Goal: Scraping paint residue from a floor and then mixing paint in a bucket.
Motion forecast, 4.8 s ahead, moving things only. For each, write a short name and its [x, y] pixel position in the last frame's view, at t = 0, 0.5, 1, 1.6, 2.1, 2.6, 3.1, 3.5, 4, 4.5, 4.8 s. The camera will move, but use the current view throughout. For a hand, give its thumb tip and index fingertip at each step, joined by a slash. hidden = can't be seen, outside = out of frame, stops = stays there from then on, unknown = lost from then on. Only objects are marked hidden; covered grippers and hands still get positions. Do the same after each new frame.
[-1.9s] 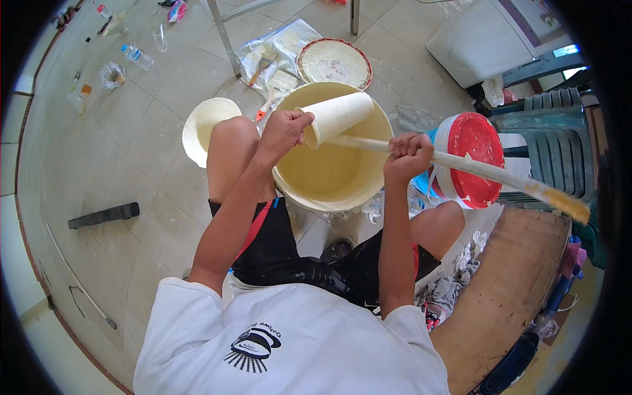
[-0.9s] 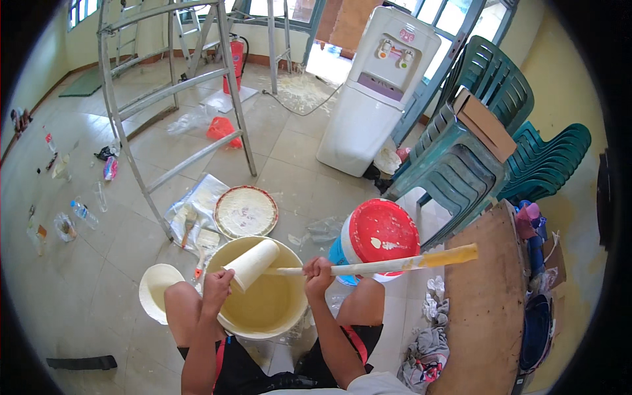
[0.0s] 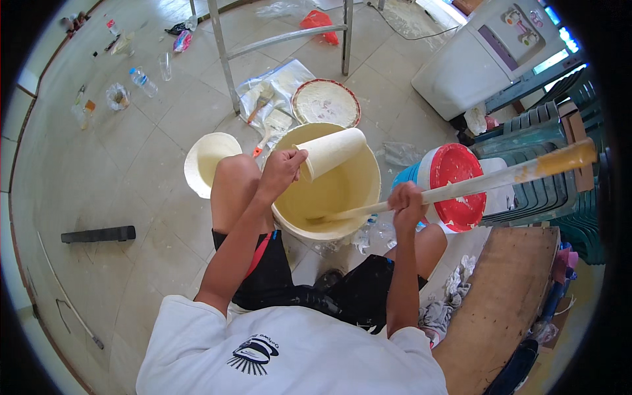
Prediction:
long stirring stick with a yellow end: [449, 192] [436, 186] [433, 190] [444, 154] [447, 194] [430, 203] [441, 183] [449, 183] [440, 174] [414, 137] [414, 137]
right hand: [409, 184]/[408, 203] [404, 178]/[401, 197] [398, 180]/[395, 200] [405, 147]/[399, 163] [467, 174]/[454, 195] [408, 184]/[399, 201] [414, 162]/[405, 178] [429, 166]/[421, 183] [422, 161]/[410, 175] [452, 203]/[442, 207] [438, 210]/[432, 212]

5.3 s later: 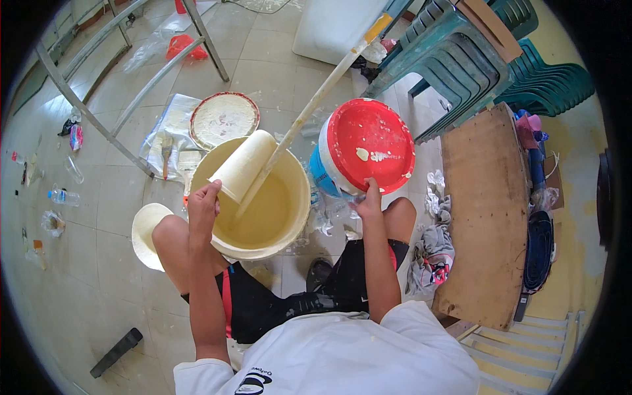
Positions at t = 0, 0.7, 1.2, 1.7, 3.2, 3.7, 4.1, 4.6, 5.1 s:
red bucket lid with paint smears: [370, 146] [395, 116] [429, 121] [423, 190] [386, 218] stops
blue and white paint bucket: [348, 157] [348, 157] [348, 157] [348, 157] [358, 183] [358, 189] [358, 193] [377, 169] [377, 166]
clear plastic bottle with a blue label: [343, 194] [343, 194] [343, 194] [343, 194] [343, 194] [343, 194] [343, 194] [343, 194] [312, 183]
left hand: [218, 180]/[220, 198] [214, 182]/[215, 202] [210, 187]/[211, 203] [207, 187]/[207, 206] unknown
right hand: [370, 175]/[370, 177] [391, 150]/[401, 140] [433, 153]/[437, 144] [442, 216]/[440, 211] [401, 196]/[407, 195] unknown

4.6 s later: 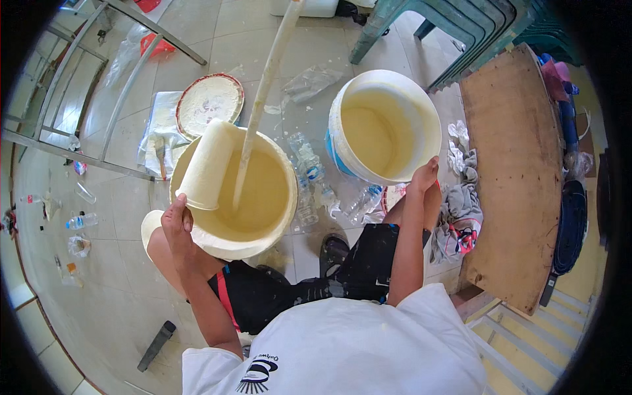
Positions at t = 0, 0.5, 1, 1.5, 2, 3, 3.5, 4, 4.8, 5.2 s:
paint-coated plastic jug: [208, 164] [208, 167] [204, 158] [204, 161] [205, 159] [199, 154] [199, 151] [199, 153] stops
clear plastic bottle with a blue label: [306, 158] [305, 158] [360, 199] hidden hidden hidden hidden hidden hidden hidden
clear plastic bottle: [305, 202] [305, 202] [305, 202] [322, 195] [345, 209] stops
clear plastic bottle: [328, 197] [328, 197] [328, 197] [344, 197] [367, 196] [364, 204] stops
left hand: [180, 196]/[186, 213] [184, 199]/[186, 215] [182, 191]/[187, 207] [181, 191]/[185, 206] [182, 189]/[184, 206] [182, 186]/[187, 203] [181, 184]/[190, 200] [185, 186]/[193, 198] [179, 187]/[186, 202] [178, 188]/[186, 200]
right hand: [438, 156]/[430, 155] [312, 175]/[320, 163] [323, 205]/[341, 191] [323, 211]/[343, 203] [355, 206]/[369, 202] [314, 195]/[318, 188] [316, 224]/[314, 223] [317, 218]/[315, 218] [447, 227]/[450, 222] [415, 245]/[418, 241]

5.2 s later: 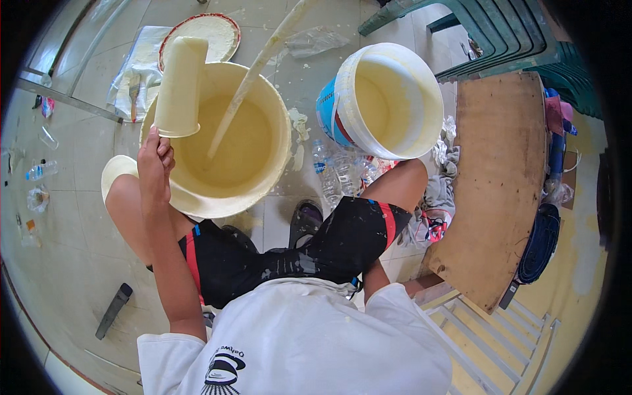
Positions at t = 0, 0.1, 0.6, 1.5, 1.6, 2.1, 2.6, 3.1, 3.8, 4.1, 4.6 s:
paint-coated plastic jug: [182, 87] [185, 90] [188, 89] [192, 87] [197, 87] [194, 80] [195, 81] [208, 77] [201, 91] [195, 92] [192, 109]
left hand: [155, 126]/[161, 142] [155, 128]/[162, 143] [156, 128]/[162, 146] [169, 123]/[180, 134] [174, 123]/[188, 132] [173, 116]/[192, 121] [173, 113]/[190, 121] [185, 116]/[200, 119] [181, 121]/[192, 131] [176, 123]/[190, 133] [156, 137]/[166, 147]
right hand: [392, 226]/[395, 223] [391, 228]/[393, 225] [408, 222]/[408, 221] [401, 140]/[386, 141] [336, 118]/[327, 126] [278, 114]/[285, 135] [279, 108]/[281, 130] [280, 111]/[282, 130] [270, 114]/[275, 136] [269, 114]/[275, 136] [275, 115]/[274, 138]

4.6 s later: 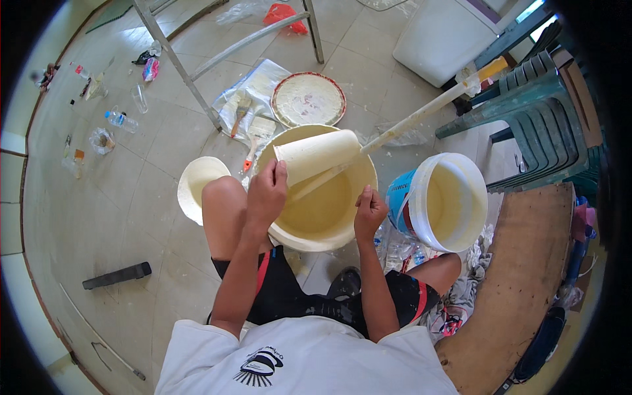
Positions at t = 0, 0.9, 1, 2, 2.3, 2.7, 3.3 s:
paint-coated plastic jug: [316, 156] [318, 205] [320, 202] [326, 192] [320, 198] [302, 223] [329, 207]
left hand: [281, 163]/[280, 174] [328, 214]/[317, 217] [330, 211]/[320, 215] [276, 116]/[253, 109] [279, 114]/[266, 112] [277, 113]/[268, 113] [275, 115]/[269, 116]
right hand: [369, 187]/[361, 204] [368, 187]/[362, 203] [356, 185]/[355, 199] [315, 212]/[319, 210] [313, 208]/[315, 207] [311, 223]/[313, 222] [338, 199]/[345, 199]

